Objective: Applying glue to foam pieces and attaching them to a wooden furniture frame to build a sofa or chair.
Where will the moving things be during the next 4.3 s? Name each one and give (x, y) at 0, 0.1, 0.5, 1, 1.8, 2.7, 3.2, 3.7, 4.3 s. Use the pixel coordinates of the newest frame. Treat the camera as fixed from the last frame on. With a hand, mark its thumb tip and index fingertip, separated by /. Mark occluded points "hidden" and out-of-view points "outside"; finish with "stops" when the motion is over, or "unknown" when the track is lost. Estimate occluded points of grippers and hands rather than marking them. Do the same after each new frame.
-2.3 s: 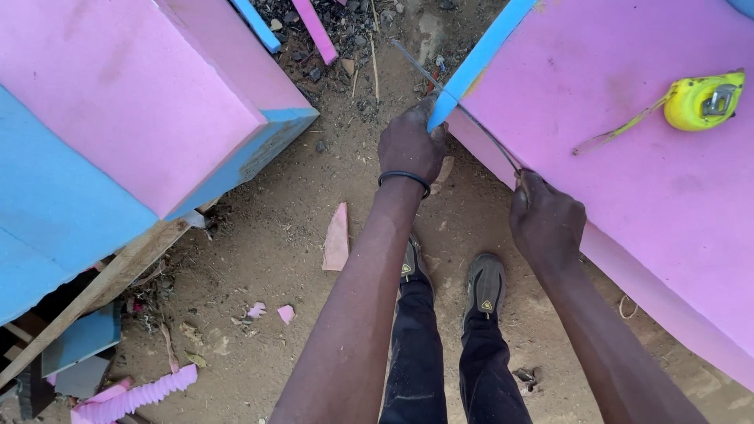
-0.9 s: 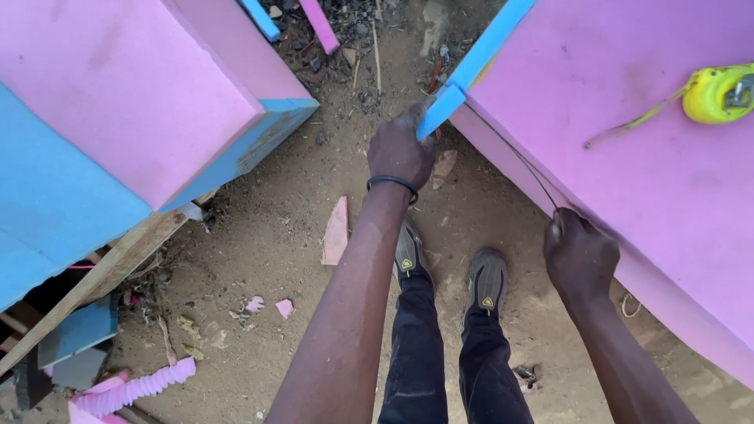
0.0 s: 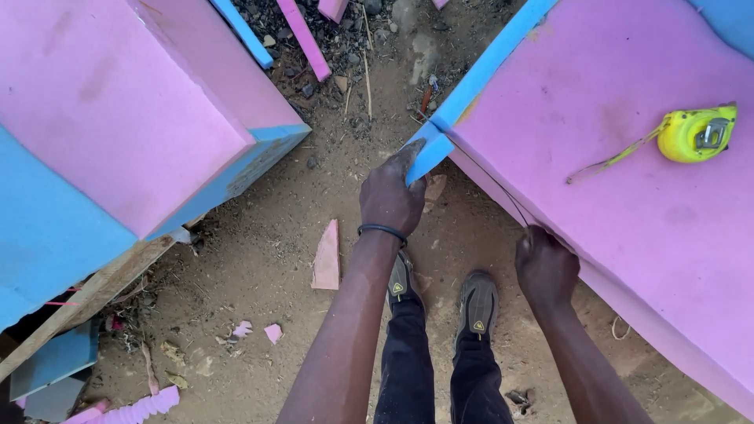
hacksaw blade: (481, 168) (475, 165) (475, 165) (474, 165) (468, 166) (468, 164) (469, 169) (461, 160) (466, 167)
blue foam offcut slab: (428, 154) (427, 158) (418, 155) (413, 155) (410, 161) (410, 164) (402, 169) (400, 168) (404, 148)
left hand: (419, 176)/(419, 142) (418, 178)/(419, 142) (415, 178)/(410, 145) (411, 176)/(402, 151) (411, 183)/(406, 156) (408, 190)/(403, 165) (402, 188)/(394, 165) (399, 190)/(391, 169) (427, 214)/(378, 160)
right hand: (526, 238)/(527, 244) (518, 228)/(518, 233) (514, 225)/(513, 229) (515, 232)/(516, 232) (510, 239)/(514, 237) (502, 230)/(505, 227) (506, 228)/(510, 225) (499, 222)/(502, 222) (507, 227)/(508, 219)

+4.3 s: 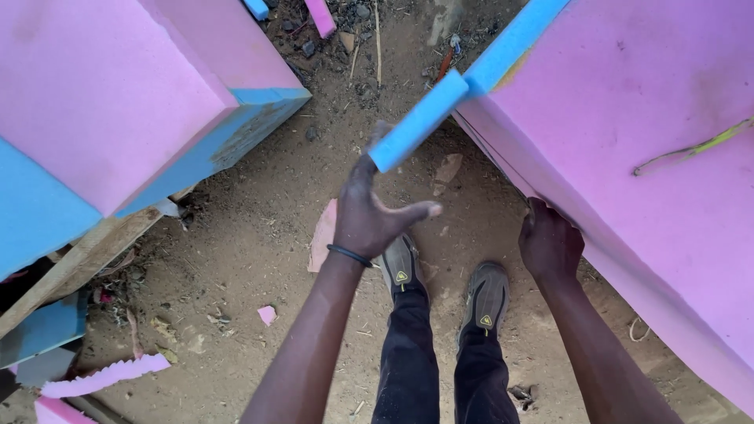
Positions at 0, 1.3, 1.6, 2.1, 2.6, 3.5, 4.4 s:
hacksaw blade: (485, 146) (482, 150) (472, 136) (481, 153) (484, 161) (497, 174) (601, 261)
blue foam offcut slab: (418, 120) (388, 123) (387, 129) (391, 144) (390, 151) (429, 177) outside
left hand: (441, 205)/(385, 134) (416, 150)/(382, 142) (414, 156)/(384, 146) (414, 171)/(385, 160) (411, 172)/(387, 162) (415, 207)/(416, 184) outside
right hand: (528, 218)/(530, 208) (518, 214)/(522, 212) (503, 195)/(507, 193) (506, 216)/(513, 211) (510, 213)/(515, 211) (513, 224)/(521, 224) (648, 404)/(620, 377)

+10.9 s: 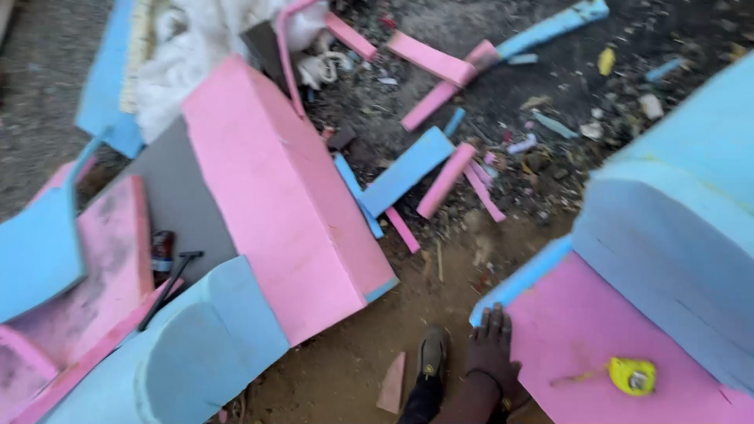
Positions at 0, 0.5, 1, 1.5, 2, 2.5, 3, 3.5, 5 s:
hacksaw blade: hidden hidden (519, 327) (512, 333) (494, 309) (486, 315) (484, 330) (464, 355) hidden
left hand: (467, 368)/(466, 331) (505, 371)/(507, 327) (485, 317)/(498, 311) (493, 292)/(493, 289) (479, 310)/(475, 305) (479, 315)/(476, 313) (476, 318)/(474, 317) (473, 317)/(470, 316) (457, 321)/(464, 316)

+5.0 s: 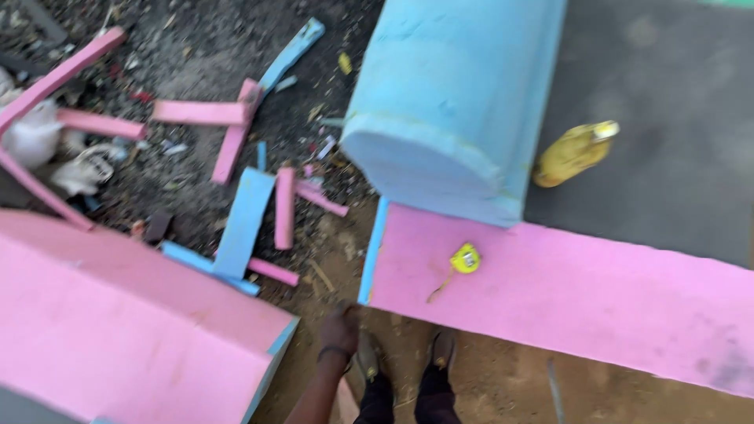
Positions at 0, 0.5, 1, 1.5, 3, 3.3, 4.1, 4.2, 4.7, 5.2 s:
hacksaw blade: hidden hidden (314, 406) outside outside outside outside outside outside outside
left hand: (356, 312)/(359, 304) (385, 344)/(392, 357) (268, 318)/(285, 326) (280, 388)/(271, 367) outside outside outside outside outside outside

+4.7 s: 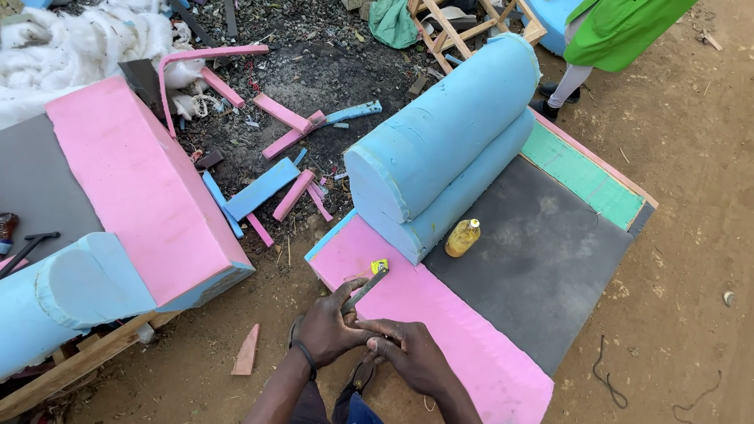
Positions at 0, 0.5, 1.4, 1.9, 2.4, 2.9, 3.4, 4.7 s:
hacksaw blade: (350, 303) (351, 299) (352, 313) (340, 300) (246, 219) (335, 291) (363, 315) (379, 324)
left hand: (373, 330)/(370, 279) (374, 328)/(369, 279) (378, 343)/(374, 286) (371, 311)/(361, 278) (284, 219)/(230, 188) (344, 256)/(350, 251) (375, 274)/(379, 260) (397, 295)/(401, 270)
right hand: (369, 340)/(353, 323) (372, 335)/(375, 333) (384, 335)/(383, 346) (416, 319)/(407, 334) (390, 320)/(388, 347) (392, 311)/(382, 303) (388, 288)/(397, 278) (427, 273)/(410, 273)

